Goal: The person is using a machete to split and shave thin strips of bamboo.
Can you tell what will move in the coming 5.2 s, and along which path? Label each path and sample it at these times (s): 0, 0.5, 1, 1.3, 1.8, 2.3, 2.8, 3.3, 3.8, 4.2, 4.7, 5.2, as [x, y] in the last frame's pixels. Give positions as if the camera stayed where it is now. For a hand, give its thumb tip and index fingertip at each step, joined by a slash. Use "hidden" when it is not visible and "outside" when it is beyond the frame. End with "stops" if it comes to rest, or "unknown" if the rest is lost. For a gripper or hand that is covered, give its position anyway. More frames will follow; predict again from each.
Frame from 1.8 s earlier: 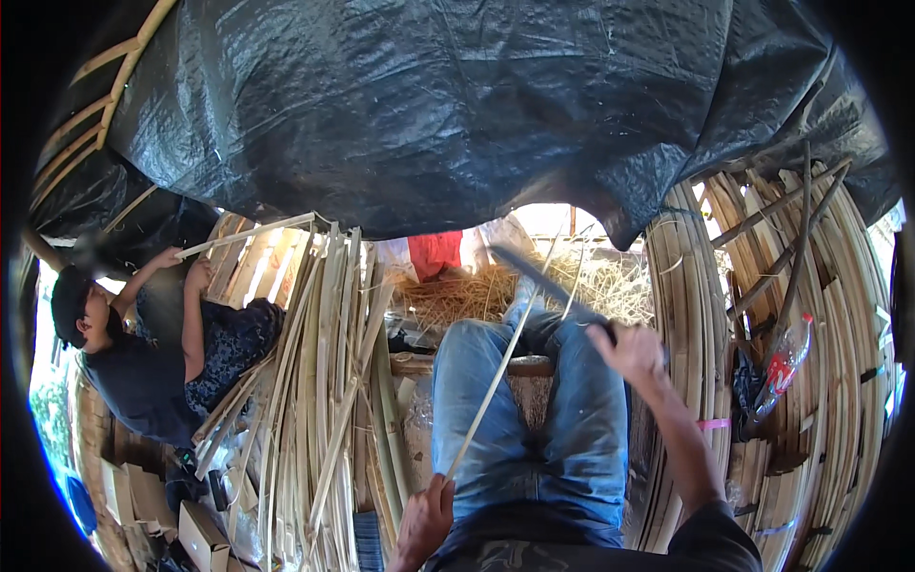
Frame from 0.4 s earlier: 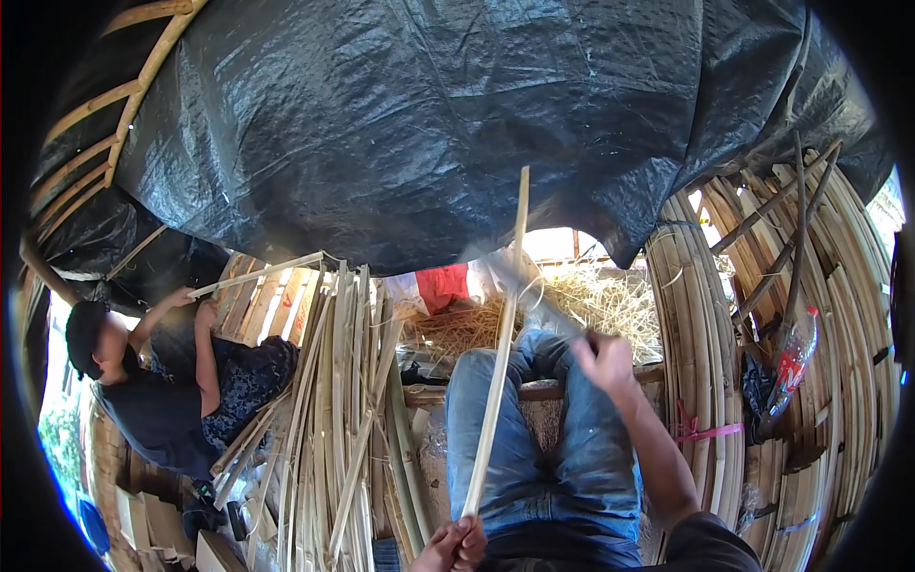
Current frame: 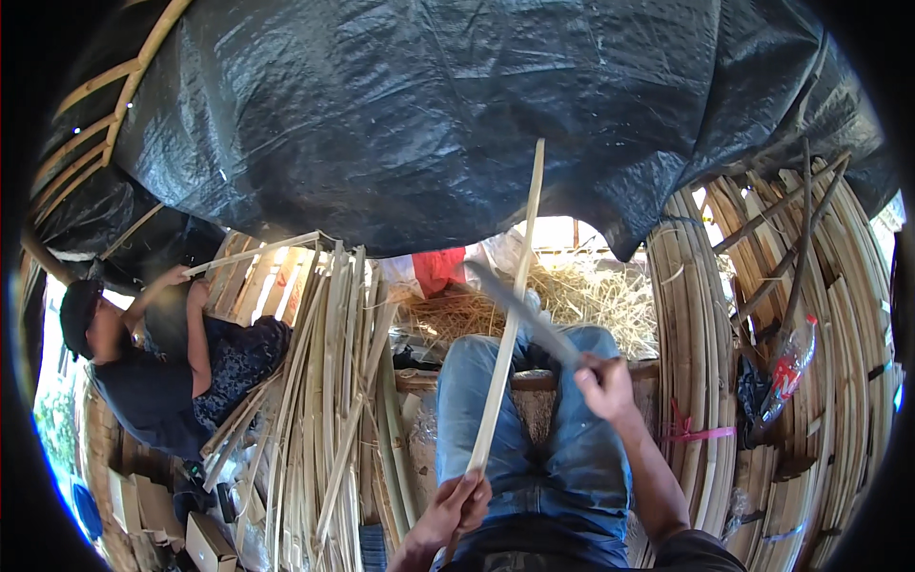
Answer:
machete with black handle: [535, 323] [452, 475] [571, 296] [624, 273] [457, 430] [532, 331] [652, 262] [473, 350] [430, 418] [441, 427] [442, 453] [443, 452]
long thin bamboo strip: [506, 350] [544, 336] [498, 336] [495, 353] [511, 333] [523, 350] [473, 380] [487, 347] [484, 383] [480, 400] [476, 423] [463, 440]
left hand: [469, 470]/[475, 497] [501, 453]/[499, 482] [458, 482]/[457, 514] [463, 465]/[465, 495] [476, 452]/[477, 483] [454, 511]/[454, 531] [456, 492]/[458, 516] [469, 442]/[471, 451] [471, 446]/[461, 441] [472, 457]/[461, 452] [469, 484]/[459, 486] [449, 529]/[441, 534]
right hand: [575, 371]/[577, 369] [518, 463]/[541, 426] [600, 334]/[604, 332] [628, 318]/[618, 338] [513, 443]/[535, 416] [584, 335]/[596, 311] [656, 294]/[638, 324] [522, 395]/[532, 395] [482, 441]/[503, 436] [485, 445]/[510, 437] [494, 463]/[514, 443] [493, 462]/[509, 438]

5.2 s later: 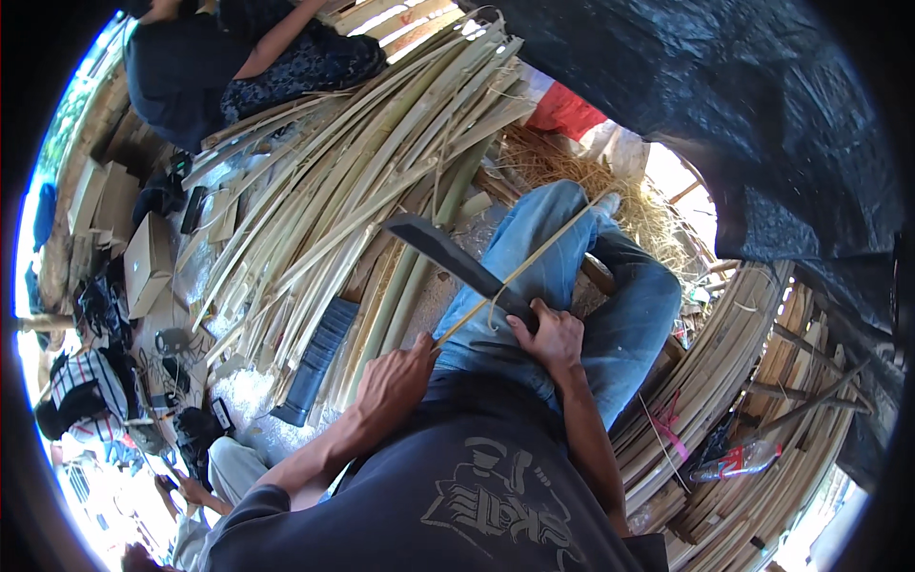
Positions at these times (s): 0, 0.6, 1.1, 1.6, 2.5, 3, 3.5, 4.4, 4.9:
machete with black handle: [469, 270] [476, 268] [465, 259] [484, 244] [481, 244] [507, 226] [502, 227] [500, 268] [550, 217]
long thin bamboo strip: [515, 275] [532, 265] [531, 261] [510, 280] [535, 256] [525, 267] [516, 265] [516, 251] [532, 238]
left hand: [435, 356]/[420, 355] [478, 311]/[464, 307] [480, 310]/[469, 307] [421, 367]/[413, 359] [482, 303]/[469, 297] [432, 341]/[421, 335] [417, 346]/[404, 347] [420, 355]/[415, 360] [420, 351]/[411, 357]
right hand: [511, 314]/[536, 303] [513, 311]/[535, 307] [505, 311]/[535, 312] [521, 301]/[544, 304] [513, 299]/[540, 311] [521, 294]/[546, 303] [532, 285]/[544, 298] [540, 290]/[572, 293] [585, 260]/[611, 273]

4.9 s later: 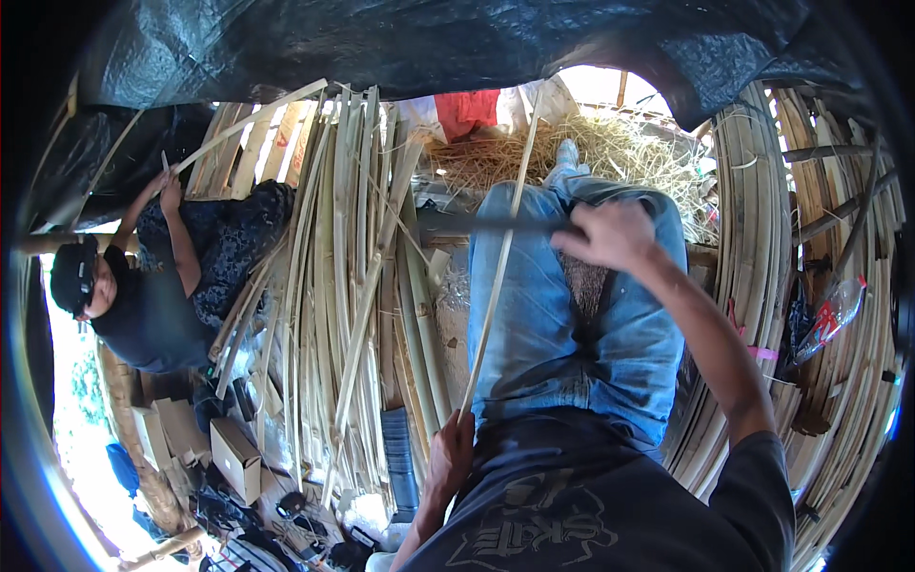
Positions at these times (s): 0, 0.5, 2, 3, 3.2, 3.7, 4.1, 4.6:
machete with black handle: [503, 226] [539, 229] [618, 154] [614, 162] [616, 157] [627, 144] [643, 160] [686, 162]
long thin bamboo strip: [505, 253] [512, 258] [482, 235] [342, 131] [134, 303] [261, 280] [383, 276] [563, 256]
left hand: [471, 415]/[469, 421] [477, 399]/[481, 426] [447, 340]/[503, 342] [354, 291]/[358, 291] [213, 316]/[220, 286] [425, 250]/[426, 231] [459, 247]/[463, 231] [528, 296]/[548, 283]
right hand: [560, 243]/[596, 232] [586, 254]/[616, 248] [641, 203]/[658, 206] [633, 215]/[655, 207] [634, 211]/[659, 200] [640, 223]/[653, 209] [597, 245]/[581, 232] [616, 201]/[611, 213]

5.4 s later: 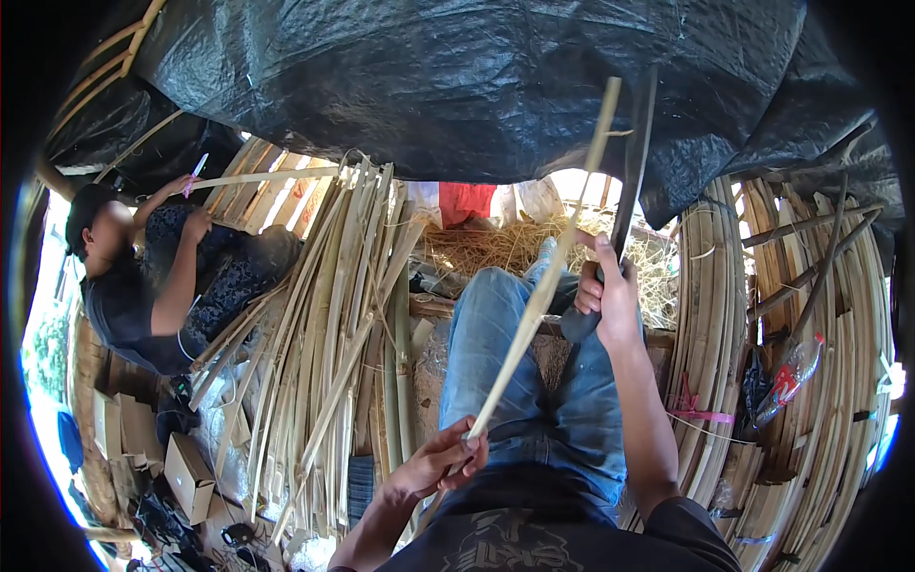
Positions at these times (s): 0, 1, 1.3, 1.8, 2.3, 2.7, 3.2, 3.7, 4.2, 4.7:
machete with black handle: [626, 207] [479, 322] [473, 336] [489, 322] [490, 331] [448, 389] [455, 375] [484, 301] [519, 290] [531, 291]
long thin bamboo strip: [540, 300] [548, 268] [557, 262] [574, 272] [574, 273] [544, 257] [557, 256] [555, 261] [578, 267] [588, 267]
left hand: [471, 436]/[484, 441] [490, 390]/[483, 430] [494, 396]/[488, 435] [507, 396]/[499, 434] [506, 395]/[500, 435] [498, 379]/[495, 415] [502, 382]/[490, 417] [497, 388]/[488, 430] [512, 388]/[501, 430] [515, 392]/[507, 432]
right hand: [604, 243]/[570, 252] [537, 351]/[571, 329] [540, 366]/[572, 340] [547, 368]/[575, 347] [542, 372]/[572, 352] [511, 410]/[536, 388] [519, 397]/[550, 368] [542, 350]/[573, 331] [549, 355]/[566, 331] [553, 361]/[575, 352]

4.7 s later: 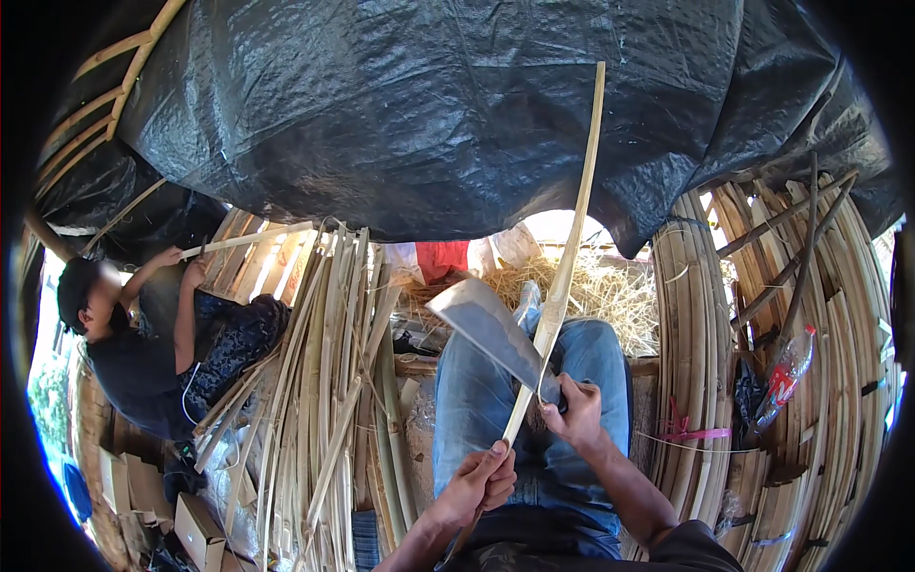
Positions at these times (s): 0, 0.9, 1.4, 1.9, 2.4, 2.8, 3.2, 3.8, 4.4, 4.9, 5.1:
machete with black handle: [503, 340] [535, 328] [548, 327] [562, 341] [523, 351] [478, 382] [489, 364] [573, 317] [455, 409] [602, 242] [563, 314]
long thin bamboo strip: [553, 312] [552, 323] [555, 327] [567, 327] [563, 320] [535, 307] [552, 319] [577, 321] [538, 282] [516, 309] [517, 304]
left hand: [496, 440]/[493, 477] [502, 434]/[499, 469] [505, 433]/[499, 468] [511, 437]/[502, 474] [503, 435]/[499, 474] [484, 428]/[492, 466] [498, 438]/[507, 464] [507, 447]/[522, 467] [473, 440]/[468, 481] [467, 472]/[469, 503] [472, 459]/[473, 493]
right hand: [531, 405]/[555, 393] [529, 404]/[539, 405] [532, 407]/[528, 417] [551, 407]/[538, 417] [532, 418]/[549, 408] [516, 428]/[538, 409] [526, 415]/[547, 396] [526, 393]/[530, 396] [511, 424]/[539, 396] [607, 310]/[608, 313] [569, 372]/[574, 371]

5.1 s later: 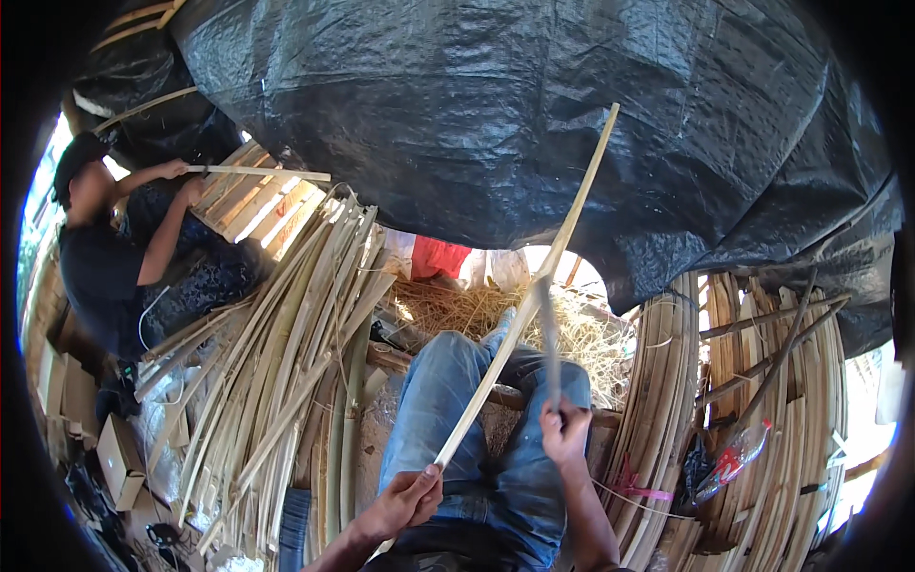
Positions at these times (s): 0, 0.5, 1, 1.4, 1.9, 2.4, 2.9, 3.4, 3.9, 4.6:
machete with black handle: [550, 350] [506, 345] [526, 339] [522, 345] [532, 364] [523, 331] [552, 333] [571, 338] [573, 347] [476, 399]
long thin bamboo strip: [516, 329] [532, 338] [544, 333] [549, 332] [544, 352] [532, 346] [545, 349] [558, 355] [553, 349] [537, 320]
left hand: [434, 467]/[426, 500] [424, 496]/[412, 526] [432, 490]/[418, 522] [433, 489]/[421, 520] [448, 483]/[438, 517] [432, 492]/[417, 526] [445, 480]/[429, 513] [459, 481]/[448, 513] [447, 483]/[433, 516] [422, 481]/[407, 517]
right hand: [542, 406]/[545, 406] [542, 384]/[571, 372] [531, 408]/[540, 396] [521, 409]/[539, 397] [502, 430]/[503, 432] [547, 380]/[570, 368] [526, 395]/[523, 405] [530, 406]/[517, 419] [544, 412]/[515, 433] [523, 411]/[550, 391]

